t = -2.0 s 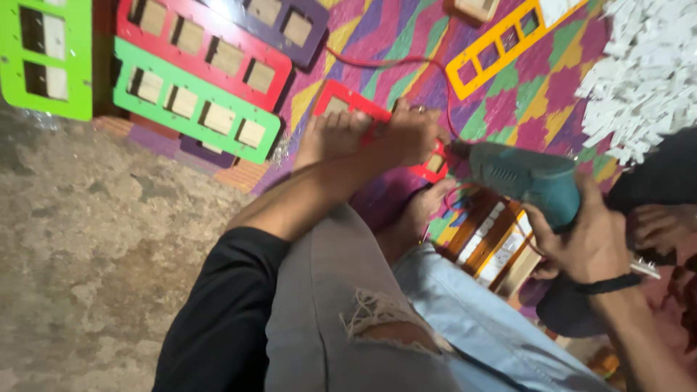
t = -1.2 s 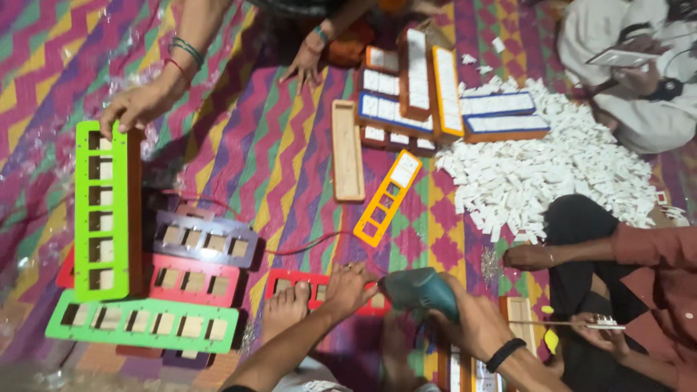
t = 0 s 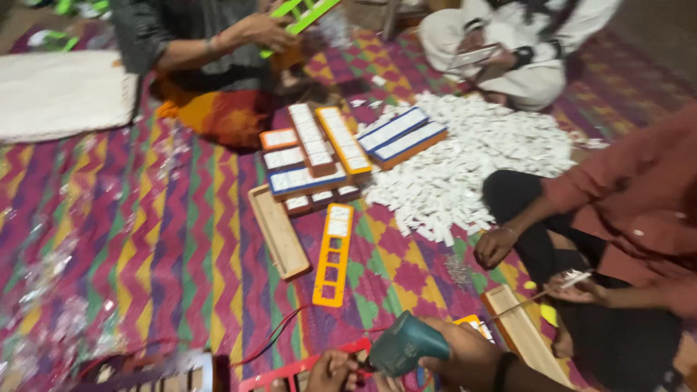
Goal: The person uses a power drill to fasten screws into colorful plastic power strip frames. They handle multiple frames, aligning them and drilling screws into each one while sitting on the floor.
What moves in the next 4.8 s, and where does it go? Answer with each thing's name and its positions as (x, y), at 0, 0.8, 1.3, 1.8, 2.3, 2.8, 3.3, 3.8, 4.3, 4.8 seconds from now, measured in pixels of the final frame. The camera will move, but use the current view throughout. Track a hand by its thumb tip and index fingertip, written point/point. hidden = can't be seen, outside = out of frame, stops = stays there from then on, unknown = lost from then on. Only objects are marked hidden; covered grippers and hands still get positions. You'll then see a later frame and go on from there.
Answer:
teal power drill: (406, 343) (407, 352) (406, 342) (408, 355) (431, 350) (425, 347) (427, 341) (420, 361) (408, 366) (412, 364)
red power strip frame: (307, 370) (322, 364) (330, 370) (324, 373) (339, 372) stops
left hand: (347, 352)/(347, 350) (358, 378)/(352, 368) (371, 380)/(358, 374) (382, 379)/(381, 373) (376, 378)/(377, 367) (376, 374)/(379, 360) (378, 376)/(384, 361) (381, 372)/(379, 363) (382, 369)/(381, 353) (382, 372)/(377, 359)
right hand: (420, 365)/(409, 329) (424, 371)/(410, 326) (422, 360)/(408, 314) (422, 378)/(405, 337) (450, 382)/(443, 334) (441, 371)/(441, 324) (446, 366)/(440, 319) (443, 387)/(435, 332) (426, 390)/(420, 339) (427, 390)/(438, 345)

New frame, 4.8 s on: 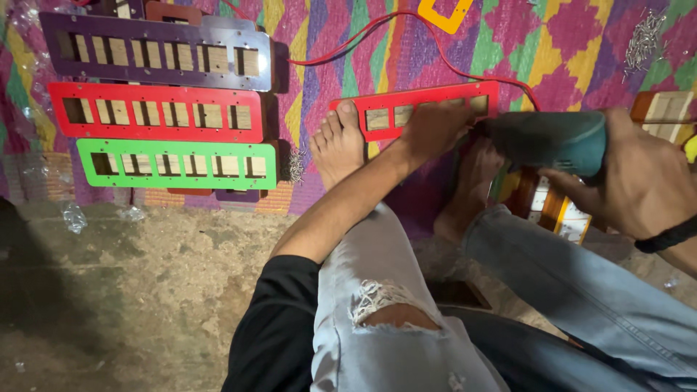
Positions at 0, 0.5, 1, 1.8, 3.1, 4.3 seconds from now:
teal power drill: (547, 142) (549, 141) (541, 143) (518, 156) (483, 146) (490, 151)
red power strip frame: (415, 110) (417, 110) (413, 111) (422, 111) (432, 99) (416, 107)
left hand: (471, 128)/(473, 113) (470, 130)/(469, 119) (468, 128)/(464, 121) (460, 129)/(457, 121) (474, 116)/(466, 110) (461, 115)/(462, 112)
right hand: (551, 175)/(603, 135) (552, 173)/(605, 127) (544, 174)/(593, 126) (515, 198)/(523, 151) (508, 155)/(504, 136) (489, 179)/(502, 140)

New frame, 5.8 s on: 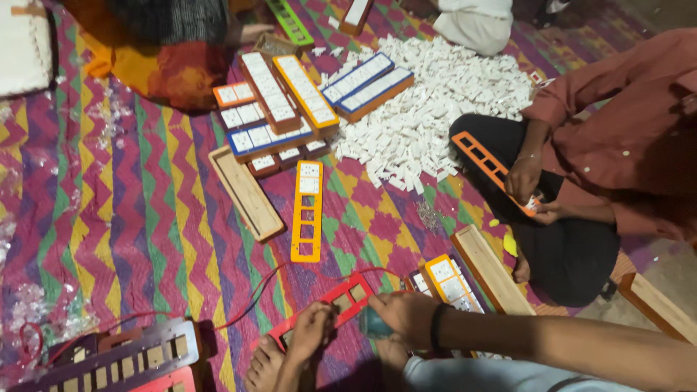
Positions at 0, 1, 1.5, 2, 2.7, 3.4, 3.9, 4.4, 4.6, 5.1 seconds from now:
teal power drill: (374, 322) (380, 324) (390, 307) (379, 307) (388, 301) (377, 312) (357, 319) (341, 327) stops
red power strip frame: (318, 317) (315, 317) (315, 317) (315, 317) (315, 317) (325, 311) (339, 306) stops
left hand: (327, 309)/(332, 315) (260, 383)/(264, 368) outside outside outside (294, 365)/(266, 333) (313, 363)/(294, 337) (311, 367)/(297, 353) (310, 370)/(300, 356) (310, 372)/(305, 359)
right hand: (391, 341)/(375, 303) (412, 341)/(387, 308) (402, 335)/(386, 296) (397, 318)/(379, 280) (411, 311)/(395, 275) (397, 327)/(378, 286) (374, 339)/(362, 302) (359, 347)/(345, 311) stops

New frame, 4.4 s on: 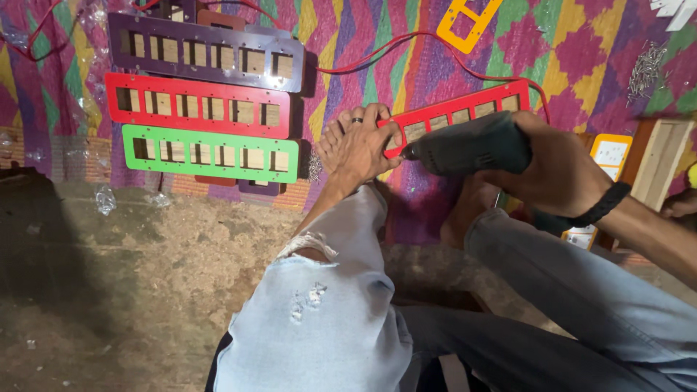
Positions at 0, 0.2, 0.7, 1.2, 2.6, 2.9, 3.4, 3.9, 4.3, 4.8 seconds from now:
teal power drill: (474, 146) (472, 144) (467, 144) (467, 145) (423, 165) (407, 173) (425, 163) (420, 171) (429, 167) (451, 181)
left hand: (398, 161)/(393, 141) (396, 162)/(394, 144) (395, 164)/(397, 150) (395, 164)/(397, 150) (381, 162)/(396, 147) (380, 163)/(392, 150) (388, 167)/(395, 153) (384, 172)/(391, 159) (390, 172)/(394, 163) (394, 169)/(395, 160)
right hand: (483, 178)/(490, 131) (481, 177)/(488, 131) (481, 178)/(487, 130) (479, 180)/(487, 132) (413, 193)/(423, 158) (426, 187)/(421, 158) (448, 225)/(444, 160) (434, 205)/(450, 168) (443, 192)/(463, 155) (470, 213)/(483, 166)

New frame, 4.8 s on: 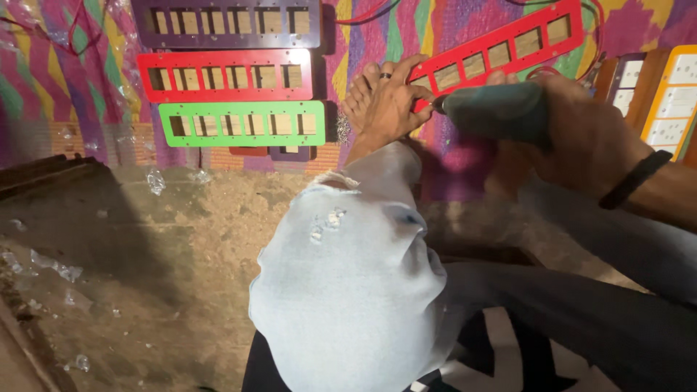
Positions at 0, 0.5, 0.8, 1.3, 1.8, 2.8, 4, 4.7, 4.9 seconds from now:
teal power drill: (495, 111) (493, 107) (501, 100) (526, 43) outside outside outside outside outside
red power strip frame: (494, 56) (499, 51) (500, 50) (504, 43) (492, 49) (517, 35) (489, 48) stops
left hand: (430, 114)/(430, 103) (428, 117)/(429, 105) (431, 115)/(428, 105) (432, 113)/(432, 102) (432, 84)/(428, 36) (441, 68)/(456, 33) (423, 88)/(425, 74) (429, 97)/(426, 69) (431, 97)/(427, 86)
right hand: (519, 144)/(533, 87) (513, 136)/(518, 96) (513, 129)/(522, 90) (540, 78)/(550, 13) (540, 9)/outside outside (538, 2)/outside (541, 12)/outside (545, 7)/outside

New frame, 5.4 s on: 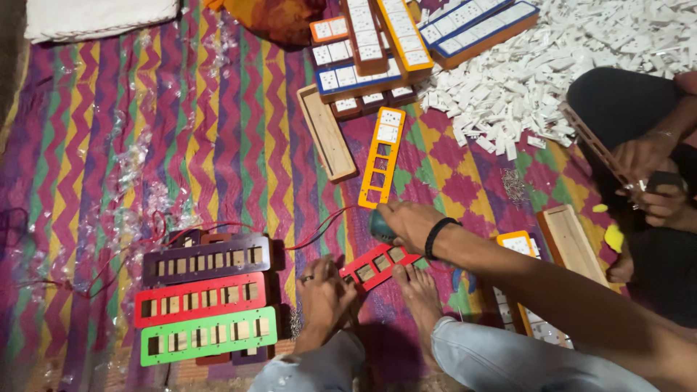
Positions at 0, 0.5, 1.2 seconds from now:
teal power drill: (383, 225) (399, 223) (392, 221)
left hand: (351, 289)/(342, 284) (316, 349)/(327, 352) (321, 331)/(319, 321)
right hand: (396, 241)/(387, 213) (415, 236)/(404, 203) (405, 238)/(400, 195)

